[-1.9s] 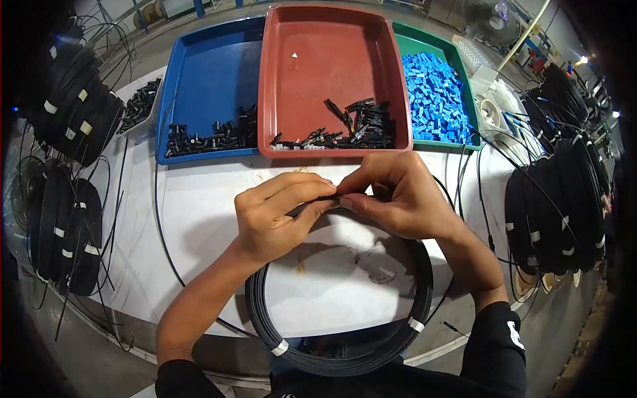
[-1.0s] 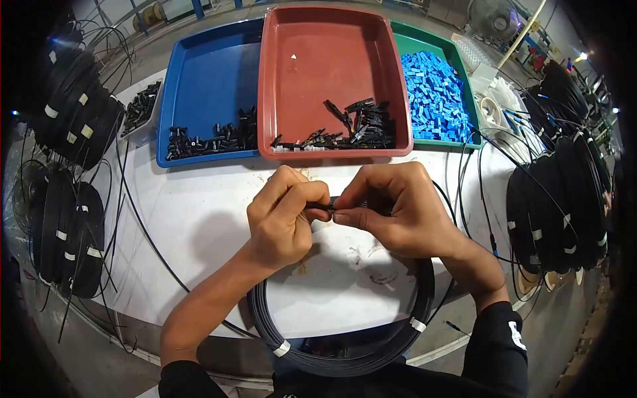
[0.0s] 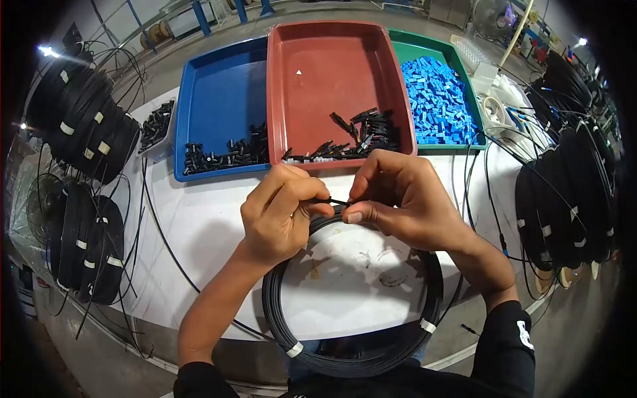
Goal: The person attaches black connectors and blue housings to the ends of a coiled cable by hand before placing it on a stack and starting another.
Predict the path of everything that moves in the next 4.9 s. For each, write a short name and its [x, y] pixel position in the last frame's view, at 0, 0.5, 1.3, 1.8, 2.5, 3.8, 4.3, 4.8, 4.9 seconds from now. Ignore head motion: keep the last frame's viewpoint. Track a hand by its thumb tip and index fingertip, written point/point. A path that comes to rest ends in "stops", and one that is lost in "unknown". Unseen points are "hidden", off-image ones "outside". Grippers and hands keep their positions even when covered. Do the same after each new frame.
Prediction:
black connector body: [322, 201] [313, 199] [328, 186] [347, 210] [327, 195] [336, 202] hidden hidden hidden
black connector boot: [352, 204] [339, 199] [342, 183] [355, 210] [334, 193] [342, 203] hidden hidden hidden
left hand: [316, 193]/[323, 191] [300, 195]/[305, 201] [322, 197]/[308, 204] [339, 221]/[324, 218] [321, 204]/[309, 216] [328, 214]/[322, 226] [331, 233]/[334, 222] [334, 237]/[323, 226] [339, 239]/[325, 224]
right hand: [346, 212]/[359, 200] [350, 205]/[353, 195] [369, 185]/[361, 179] [371, 205]/[368, 196] [352, 199]/[352, 193] [356, 206]/[363, 202] [362, 219]/[358, 213] [357, 235]/[366, 229] [359, 231]/[363, 224]

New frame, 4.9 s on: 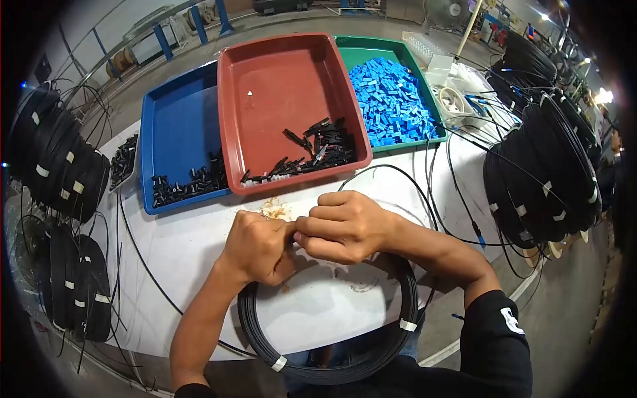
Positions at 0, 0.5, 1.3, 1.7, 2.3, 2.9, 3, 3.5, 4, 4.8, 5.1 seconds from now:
black connector body: hidden hidden [338, 150] [336, 154] [322, 153] [290, 178] [290, 179] [288, 191] [294, 159] [470, 34] [496, 41]
small white cap: hidden hidden hidden hidden [241, 169] [274, 181] [274, 181] [274, 194] [281, 156] [466, 22] [453, 24]
left hand: [299, 254]/[284, 241] [298, 257]/[283, 244] [234, 190]/[245, 185] [241, 196]/[245, 186] [241, 164]/[240, 156] [269, 190]/[264, 177] [269, 191]/[263, 181] [262, 197]/[265, 190] [285, 208]/[273, 149] [377, 116]/[383, 112] [372, 110]/[373, 106]
right hand: [316, 244]/[317, 237] [315, 244]/[311, 234] [348, 153]/[341, 144] [347, 156]/[338, 148] [335, 157]/[324, 146] [317, 184]/[304, 177] [315, 183]/[306, 177] [327, 192]/[308, 188] [324, 172]/[320, 163] [478, 58]/[483, 38] [497, 52]/[501, 50]

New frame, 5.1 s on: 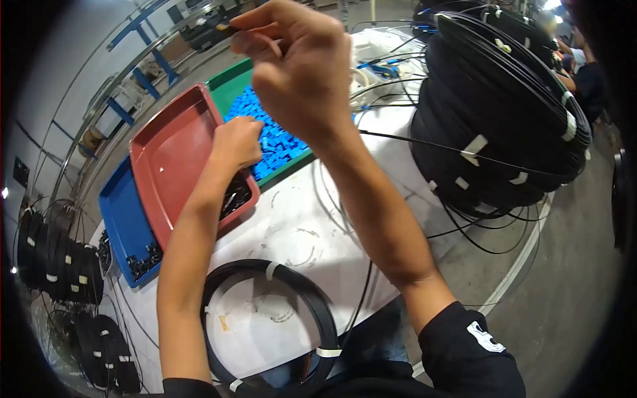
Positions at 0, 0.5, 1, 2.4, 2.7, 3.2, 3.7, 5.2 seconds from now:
black connector body: [221, 28] [156, 112] [140, 249] [146, 268] [147, 265] [149, 266] [156, 272] hidden
black connector boot: hidden [172, 112] [148, 249] [151, 265] [154, 265] [160, 266] [166, 266] hidden
small white cap: [168, 68] [140, 114] [133, 251] hidden hidden hidden hidden hidden
blue connector housing: hidden [194, 166] [170, 223] [185, 240] [183, 239] [196, 236] [206, 241] [239, 238]
left hand: [253, 141]/[254, 135] [183, 179]/[184, 161] [131, 261]/[122, 257] [146, 276]/[105, 265] [143, 275]/[105, 265] [153, 273]/[117, 265] [150, 274]/[135, 276] [213, 391]/[194, 374]
right hand: [237, 35]/[240, 27] [177, 112]/[170, 101] [155, 252]/[143, 247] [163, 261]/[136, 249] [171, 261]/[141, 265] [179, 258]/[146, 265] [182, 256]/[157, 261] [216, 282]/[213, 265]

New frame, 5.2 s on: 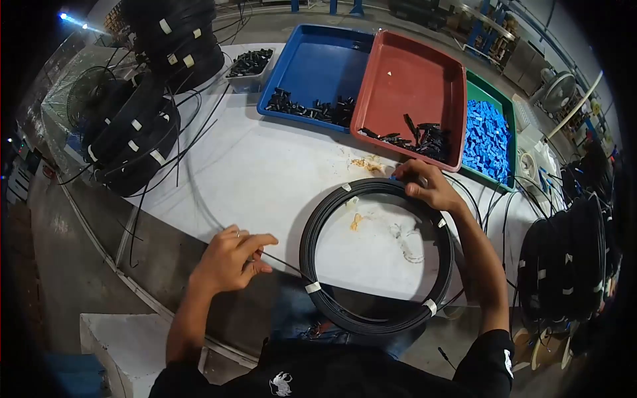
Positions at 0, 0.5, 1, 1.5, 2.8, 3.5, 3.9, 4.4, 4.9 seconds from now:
coiled black cable: [376, 256] [376, 260] [375, 272] [439, 319] [472, 243] [418, 256] [406, 253] [395, 260] [408, 253]
blue connector housing: [395, 176] hidden hidden hidden [483, 274] [483, 274] [483, 274] [483, 274] hidden
left hand: [272, 275]/[272, 241] [323, 312]/[353, 308] [345, 302]/[323, 322] [420, 327]/[452, 279] [239, 94]/[238, 71] [310, 151]/[337, 135] [349, 172]/[353, 150] [379, 197]/[396, 171] [415, 195]/[428, 169]
right hand: [402, 191]/[401, 177] [405, 208]/[399, 183] [403, 208]/[398, 187] outside/[500, 277] [565, 270]/[560, 259] [468, 281]/[494, 266] [438, 302]/[474, 280] [431, 243]/[441, 198] [416, 157]/[413, 127]

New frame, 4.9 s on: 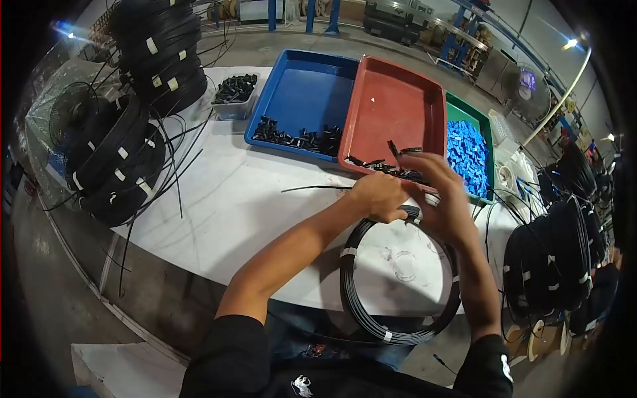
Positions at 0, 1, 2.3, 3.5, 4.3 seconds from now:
coiled black cable: [400, 274] [413, 279] [429, 282] [440, 274] [436, 275]
black connector boot: hidden hidden [341, 135] [403, 177] [415, 182]
left hand: [402, 218]/[413, 193] [370, 236]/[374, 223] [343, 132]/[344, 125] [397, 181]/[400, 173] [403, 188]/[407, 167]
right hand: [407, 188]/[404, 161] [370, 155]/[365, 149] [405, 184]/[408, 180] [426, 193]/[418, 179] [420, 189]/[420, 175]

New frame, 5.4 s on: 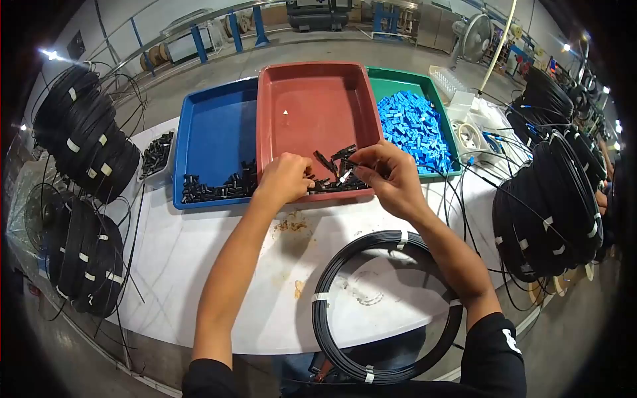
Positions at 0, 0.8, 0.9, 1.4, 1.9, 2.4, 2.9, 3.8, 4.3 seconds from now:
black connector body: [313, 180] [323, 154] [326, 156] [325, 166] [326, 168] [344, 165] [344, 160] [342, 177] [349, 181]
left hand: [307, 179]/[307, 171] [323, 158]/[327, 139] [327, 156]/[331, 138] [320, 167]/[326, 153] [319, 160]/[303, 147] [344, 173]/[327, 152] [350, 173]/[334, 147] [345, 180]/[327, 170] [360, 199]/[343, 161]
right hand: [357, 173]/[353, 161] [361, 173]/[360, 160] [361, 177]/[360, 163] [358, 180]/[358, 165] [353, 195]/[354, 181] [357, 186]/[362, 174] [352, 192]/[357, 180] [363, 195]/[370, 186] [364, 193]/[370, 191]

